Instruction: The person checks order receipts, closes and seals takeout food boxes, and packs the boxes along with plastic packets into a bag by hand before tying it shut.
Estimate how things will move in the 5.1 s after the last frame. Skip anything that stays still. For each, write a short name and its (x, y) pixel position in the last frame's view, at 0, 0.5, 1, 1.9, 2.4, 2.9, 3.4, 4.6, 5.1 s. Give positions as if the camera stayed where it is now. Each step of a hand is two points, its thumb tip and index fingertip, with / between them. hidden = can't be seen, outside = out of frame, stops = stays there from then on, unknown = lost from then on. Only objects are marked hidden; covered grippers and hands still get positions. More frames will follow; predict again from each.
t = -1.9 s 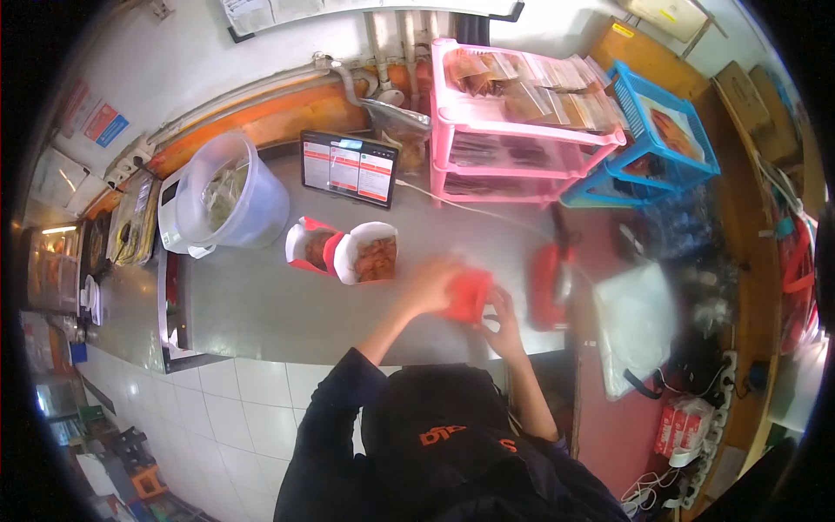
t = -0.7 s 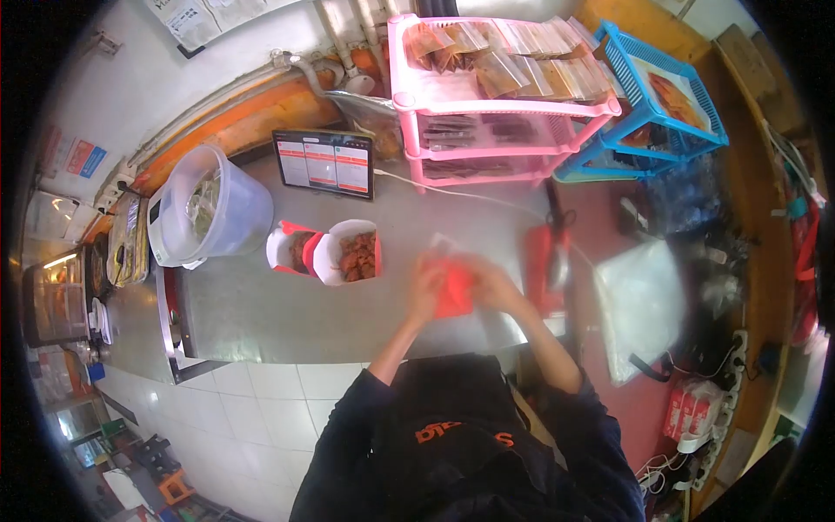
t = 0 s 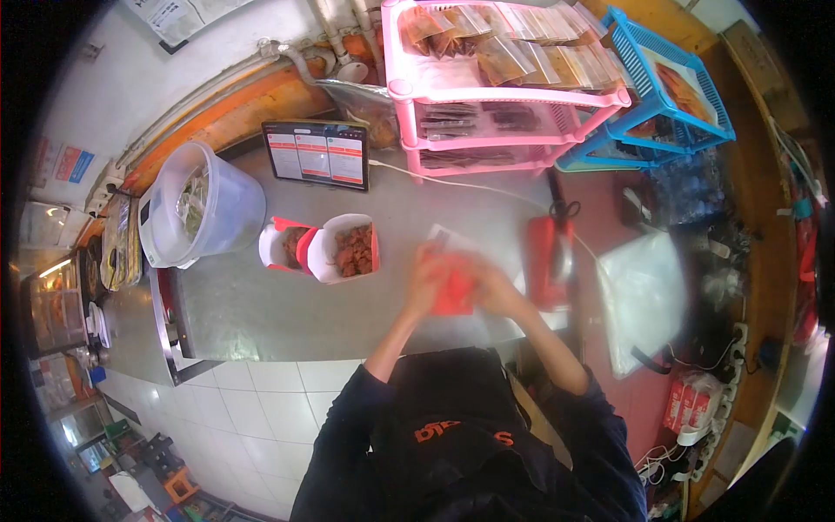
strip of white printed labels: (184, 265) (184, 265) (184, 265) (184, 265) (190, 268) (181, 267) (171, 266) (194, 280) (201, 289)
left hand: (448, 275)/(445, 271) (445, 284)/(444, 275) (443, 276)/(439, 253) (192, 311)/(182, 305) (195, 284)/(195, 279) (155, 270)/(145, 252) (172, 286)/(161, 284) (200, 290)/(197, 285) (215, 314)/(209, 304)
right hand: (463, 304)/(451, 264) (461, 311)/(454, 264) (451, 308)/(447, 260) (403, 382)/(388, 367) (318, 387)/(311, 371) (302, 382)/(292, 366) (292, 379)/(287, 364) (207, 314)/(198, 308) (188, 294)/(178, 275)

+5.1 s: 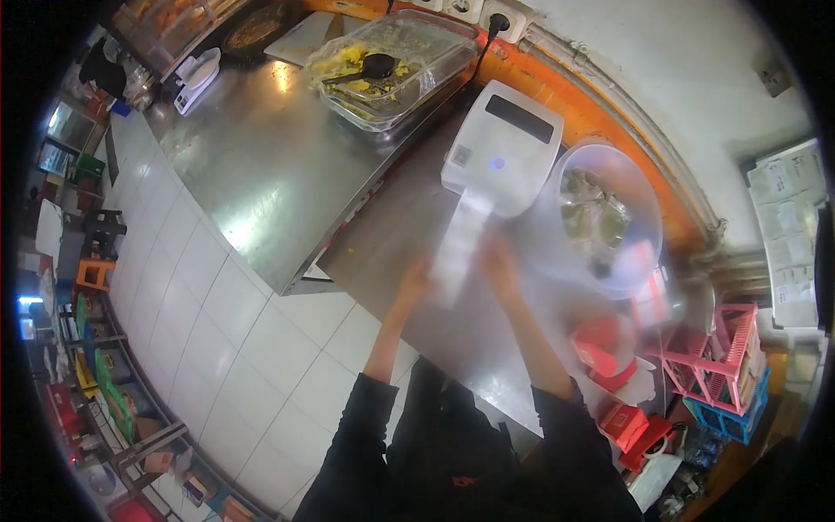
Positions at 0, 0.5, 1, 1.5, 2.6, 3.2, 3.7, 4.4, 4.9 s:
strip of white printed labels: (458, 249) (458, 252) (456, 269) (453, 277) (450, 294) (456, 282) (458, 287) (468, 288) (460, 287)
left hand: (435, 281)/(434, 263) (432, 287)/(438, 275) (435, 299)/(443, 289) (435, 292)/(443, 291) (437, 298)/(444, 285) (451, 300)/(457, 274) (445, 327)/(449, 313) (440, 317)/(451, 311) (433, 317)/(443, 310)
right hand: (476, 258)/(486, 227) (463, 285)/(475, 246) (454, 332)/(473, 292) (457, 349)/(469, 309) (440, 393)/(450, 356) (484, 296)/(487, 276) (470, 326)/(473, 302) (485, 334)/(489, 319) (492, 337)/(492, 329)

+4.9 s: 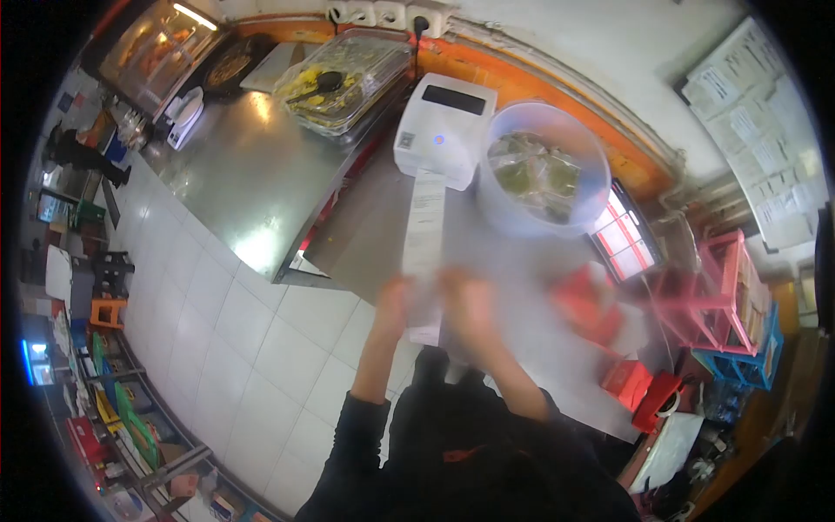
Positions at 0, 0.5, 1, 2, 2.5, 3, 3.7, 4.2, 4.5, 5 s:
red takeout box: (599, 321) (599, 321) (599, 321) (599, 321) (599, 321) (599, 320) (601, 353) (592, 367) (585, 372) (595, 376)
strip of white printed labels: (424, 254) (411, 237) (415, 250) stops
left hand: (403, 285)/(413, 279) (429, 295)/(431, 279) (439, 299)/(438, 277) (633, 412)/(644, 390) (627, 410)/(638, 378) (567, 323)/(563, 324) (586, 344)/(591, 334) (588, 353)/(598, 333) (569, 372)/(579, 355) (590, 372)/(605, 358)
right hand: (443, 283)/(442, 276) (452, 316)/(460, 294) (469, 290)/(467, 282) (649, 388)/(650, 387) (633, 410)/(650, 391) (604, 359)/(626, 328) (612, 376)/(628, 356) (584, 396)/(607, 378) (595, 379)/(602, 370) (589, 393)/(608, 375)

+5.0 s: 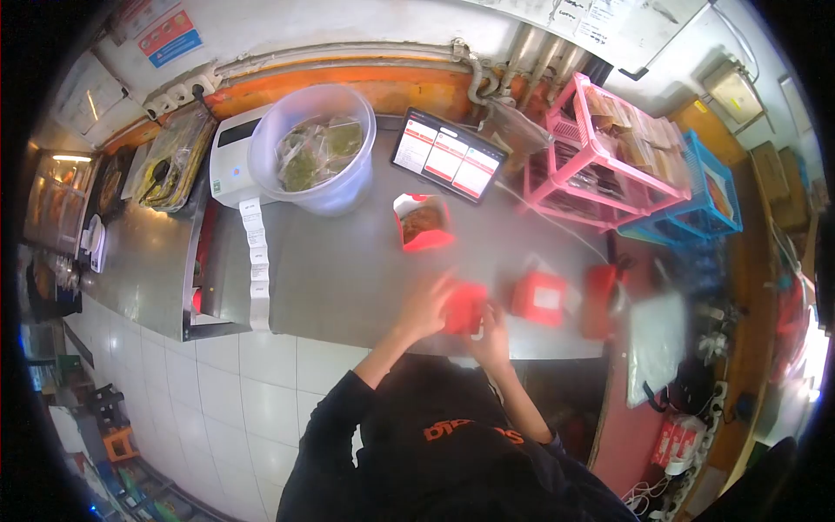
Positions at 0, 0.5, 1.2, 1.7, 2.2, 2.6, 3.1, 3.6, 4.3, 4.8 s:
left hand: (451, 305)/(457, 285) (450, 311)/(451, 305) (447, 306)/(447, 305) (453, 305)/(451, 304) (445, 305)/(444, 303) (441, 300)/(444, 302) (438, 293)/(437, 296) (255, 303)/(233, 304) (237, 326)/(239, 305) (244, 322)/(238, 296)
right hand: (468, 328)/(479, 300) (483, 318)/(472, 297) (470, 318)/(461, 298) (470, 314)/(466, 278) (471, 317)/(459, 296) (467, 321)/(465, 282) (475, 329)/(461, 294) (402, 323)/(396, 299) (252, 326)/(246, 290) (237, 296)/(228, 277)

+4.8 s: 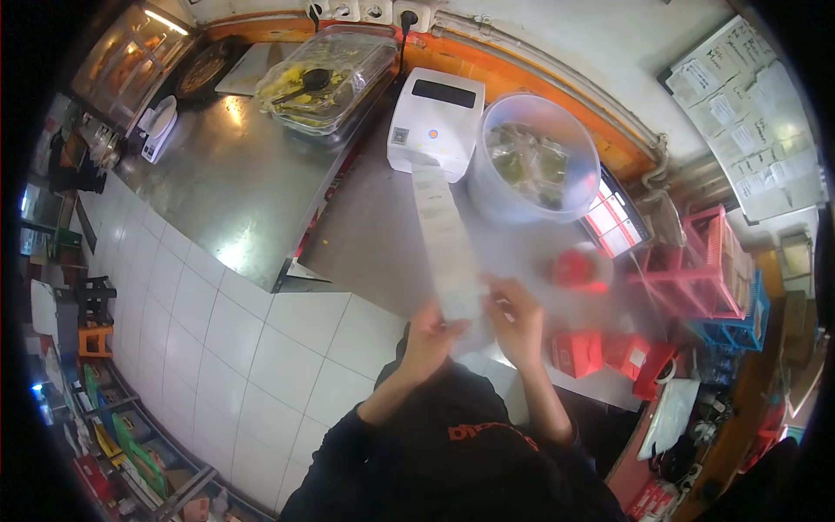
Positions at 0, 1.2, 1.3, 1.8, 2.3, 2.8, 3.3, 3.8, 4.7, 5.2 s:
red takeout box: (579, 270) (579, 270) (579, 270) (579, 270) (579, 270) (578, 268) (518, 299) (516, 307) stops
strip of white printed labels: (447, 251) (432, 272) (422, 268) (402, 237) stops
small white label sticker: hidden (544, 352) (582, 360) (598, 354) (594, 354) stops
left hand: (466, 325)/(462, 292) (457, 366)/(441, 322) (457, 370)/(433, 330) (590, 385)/(598, 357) (593, 379)/(598, 351) (584, 266)/(576, 241) (515, 322)/(528, 300) (513, 304)/(522, 290) (507, 303)/(511, 295) (513, 303)/(512, 304)
right hand: (484, 298)/(484, 275) (566, 353)/(569, 348) (597, 355)/(599, 351) (602, 342)/(601, 341) (610, 314)/(616, 304) (601, 278)/(602, 262) (554, 309)/(553, 295) (530, 335)/(542, 305) (533, 317)/(535, 284) (533, 306)/(533, 283)

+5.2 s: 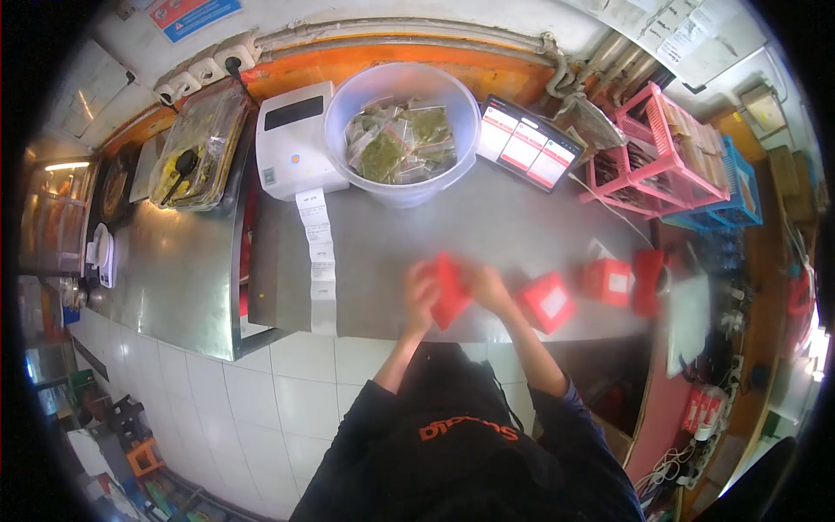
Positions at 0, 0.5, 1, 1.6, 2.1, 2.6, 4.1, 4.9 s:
right hand: (463, 281)/(453, 257) (465, 288)/(452, 261) (462, 291)/(445, 268) (466, 305)/(455, 264) (469, 302)/(454, 266) (467, 291)/(454, 264) (464, 295)/(449, 275) (470, 297)/(454, 270)

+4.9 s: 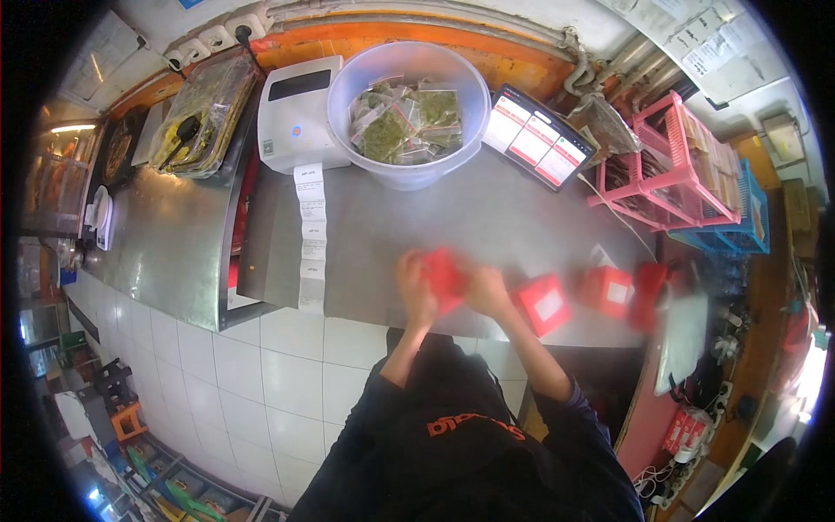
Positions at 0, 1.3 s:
red takeout box: (442, 279) (417, 285)
left hand: (427, 278)/(428, 271) (310, 319)/(292, 310)
right hand: (461, 289)/(448, 260) (391, 331)/(375, 301)

